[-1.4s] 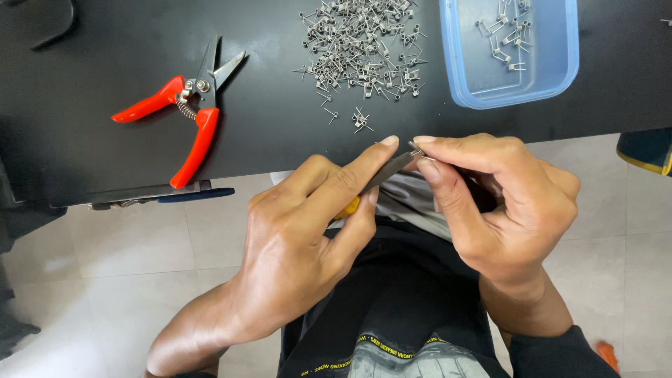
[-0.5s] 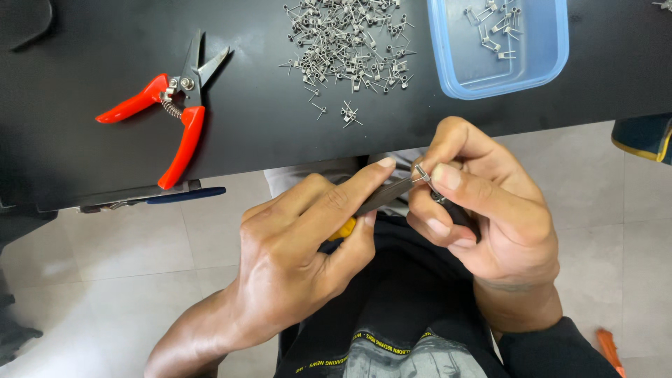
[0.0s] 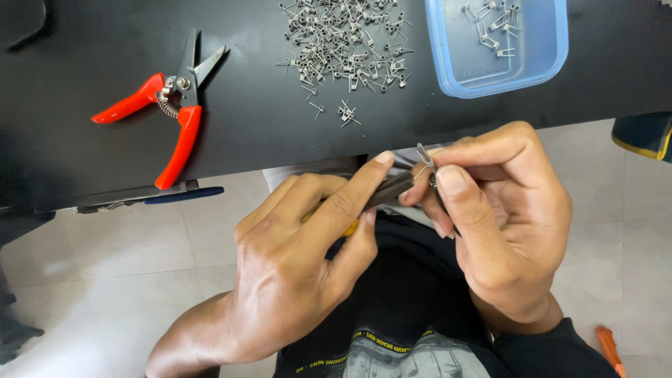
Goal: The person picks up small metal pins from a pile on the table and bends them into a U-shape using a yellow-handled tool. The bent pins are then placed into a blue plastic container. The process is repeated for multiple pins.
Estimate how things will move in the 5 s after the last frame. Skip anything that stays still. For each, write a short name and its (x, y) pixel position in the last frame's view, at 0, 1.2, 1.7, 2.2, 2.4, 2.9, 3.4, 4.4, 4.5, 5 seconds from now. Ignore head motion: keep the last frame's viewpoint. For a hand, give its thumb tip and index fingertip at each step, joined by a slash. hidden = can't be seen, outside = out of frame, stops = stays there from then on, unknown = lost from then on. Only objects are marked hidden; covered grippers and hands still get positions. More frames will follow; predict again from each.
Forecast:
yellow-handled pliers: (352, 212) (357, 207) (359, 210) (310, 137) (313, 120) (339, 200) (336, 213) (356, 210) stops
black-handled metal rod tool: (439, 193) (456, 200) (459, 197) (512, 141) (447, 160) (405, 187) (425, 178) (456, 189) (445, 199) (447, 186)
small coiled metal pin: (428, 164) (440, 172) (443, 168) hidden hidden hidden hidden hidden hidden hidden
small coiled metal pin: (319, 108) (319, 108) (319, 108) (336, 118) (343, 122) (362, 133) (394, 142) (424, 154) (427, 163) (439, 149)
left hand: (366, 202)/(381, 163) (353, 187)/(388, 160) (347, 193)/(385, 156) (315, 128)/(322, 105) (307, 122)/(313, 109) (365, 166)/(358, 143) (341, 180)/(368, 156) (366, 194)/(375, 156) (362, 196)/(377, 160) (359, 197)/(377, 159)
right hand: (449, 170)/(445, 164) (453, 159)/(441, 182) (456, 168)/(462, 171) (517, 115)/(518, 76) (440, 138)/(434, 111) (392, 157)/(370, 131) (416, 152)/(403, 131) (436, 162)/(443, 150) (445, 167)/(439, 163) (459, 167)/(450, 154)

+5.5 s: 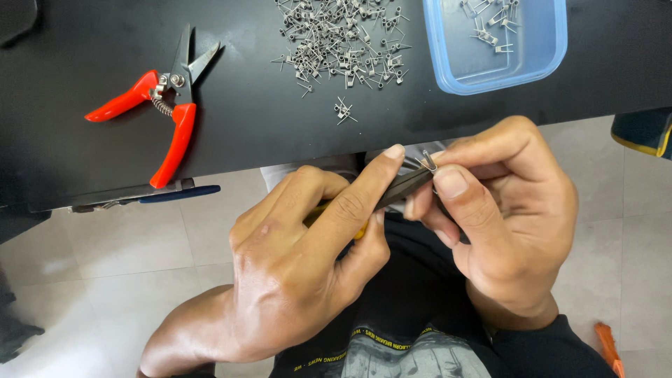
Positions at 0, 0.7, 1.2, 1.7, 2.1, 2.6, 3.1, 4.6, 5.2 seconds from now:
yellow-handled pliers: (359, 212) (354, 206) (317, 173) (318, 116) (320, 109) (323, 138) (322, 155) (364, 212) (359, 205)
black-handled metal rod tool: (443, 197) (457, 185) (487, 173) (437, 163) (420, 163) (401, 172) (419, 180) (467, 208) (444, 197)
small coiled metal pin: (432, 168) (441, 154) (482, 140) hidden hidden hidden hidden hidden hidden
small coiled metal pin: hidden hidden hidden hidden hidden (364, 111) (380, 151) (443, 178) (431, 162)
left hand: (367, 191)/(391, 157) (353, 187)/(382, 148) (324, 155)/(335, 119) (318, 119)/(318, 110) (324, 108)/(321, 104) (347, 121)/(344, 116) (366, 151)/(366, 158) (377, 199)/(400, 161) (369, 187)/(394, 149)
right hand: (444, 170)/(451, 168) (447, 153)/(458, 153) (499, 136)/(498, 152) (425, 138)/(408, 111) (406, 137)/(385, 117) (393, 139)/(369, 110) (395, 164)/(408, 157) (461, 179)/(454, 180) (451, 168)/(446, 161)

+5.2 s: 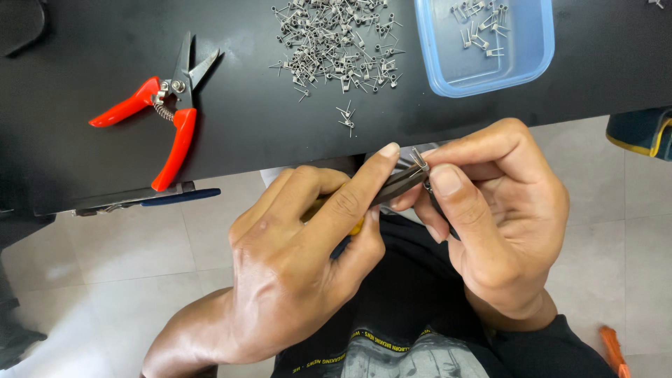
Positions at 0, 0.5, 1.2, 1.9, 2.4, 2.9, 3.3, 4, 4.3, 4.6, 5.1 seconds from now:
yellow-handled pliers: (354, 208) (350, 221) (340, 211) (314, 126) (295, 174) (330, 177) (343, 190) (352, 212) (344, 207) (355, 205) (355, 218)
black-handled metal rod tool: (436, 200) (455, 202) (459, 191) (421, 167) (405, 196) (449, 165) (447, 173) (455, 207) (438, 185) (438, 195) (451, 201)
small coiled metal pin: (423, 166) (439, 172) (441, 163) hidden hidden hidden hidden hidden hidden hidden hidden
small coiled metal pin: hidden hidden hidden hidden (353, 152) (408, 129) (405, 142) (435, 178) (428, 148) (427, 163) (438, 175)
left hand: (364, 191)/(386, 154) (354, 205)/(384, 177) (339, 190)/(365, 159) (325, 114)/(316, 114) (356, 159)/(341, 158) (352, 172)/(354, 123) (356, 181)/(368, 135) (366, 203)/(392, 163) (357, 196)/(373, 158) (360, 189)/(386, 156) (362, 200)/(392, 174)
right hand: (442, 172)/(437, 166) (450, 157)/(433, 182) (459, 162)/(460, 165) (413, 145)/(397, 106) (395, 170)/(360, 149) (410, 134)/(419, 124) (414, 151)/(430, 136) (450, 176)/(443, 186) (444, 171)/(434, 154) (446, 168)/(442, 165) (448, 164)/(441, 186)

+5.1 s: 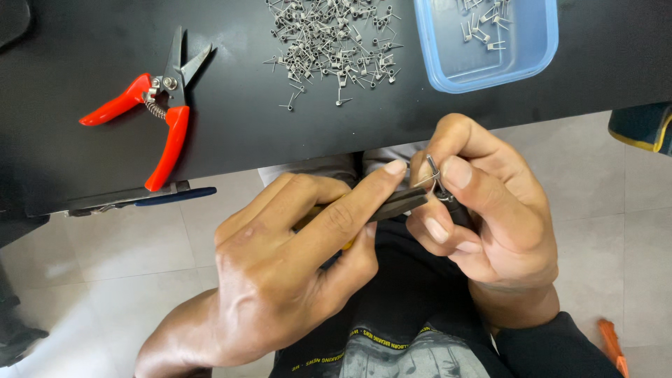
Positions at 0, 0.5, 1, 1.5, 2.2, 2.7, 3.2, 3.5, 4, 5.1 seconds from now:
yellow-handled pliers: (352, 220) (342, 210) (321, 184) (282, 139) (337, 209) (339, 185) (346, 209) (344, 211) (349, 203) (344, 209)
black-handled metal rod tool: (449, 203) (460, 191) (476, 163) (404, 173) (415, 187) (442, 164) (449, 182) (437, 203) (431, 193) (453, 189)
small coiled metal pin: (436, 175) (429, 156) (463, 134) hidden hidden hidden hidden hidden hidden hidden
small coiled metal pin: (289, 106) (289, 106) (289, 106) (325, 121) (380, 144) (399, 139) (413, 154) (415, 170) (422, 163) (432, 160)
left hand: (358, 201)/(389, 175) (341, 184)/(371, 150) (326, 170)/(336, 130) (307, 121)/(298, 120) (329, 176)/(362, 162) (353, 179)/(363, 130) (361, 202)/(369, 156) (357, 199)/(373, 163) (353, 185)/(377, 156) (339, 189)/(372, 154)
right hand: (446, 165)/(439, 187) (433, 163)/(450, 152) (481, 134)/(478, 147) (392, 141)/(366, 108) (394, 150)/(379, 145) (409, 148)/(414, 131) (425, 160)/(429, 150) (434, 170)/(425, 170) (441, 167)/(435, 165) (445, 155)/(452, 159)

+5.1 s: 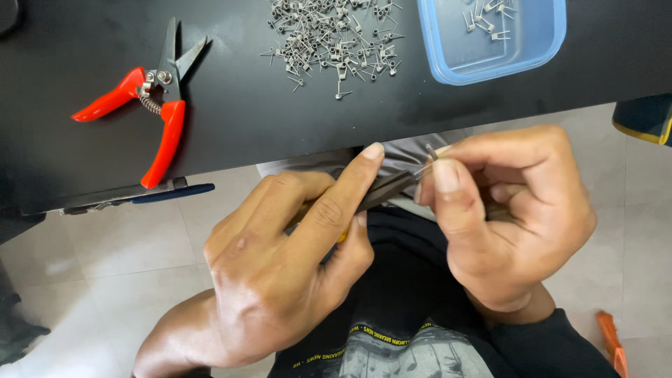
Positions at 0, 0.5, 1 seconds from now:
yellow-handled pliers: (342, 212) (326, 111) (317, 165)
black-handled metal rod tool: (454, 191) (486, 147) (413, 192)
small coiled metal pin: (339, 96) (356, 124) (375, 154)
left hand: (337, 191)/(370, 155) (341, 106)/(326, 94) (363, 162)/(362, 166)
right hand: (445, 156)/(452, 159) (491, 116)/(497, 62) (396, 165)/(382, 146)

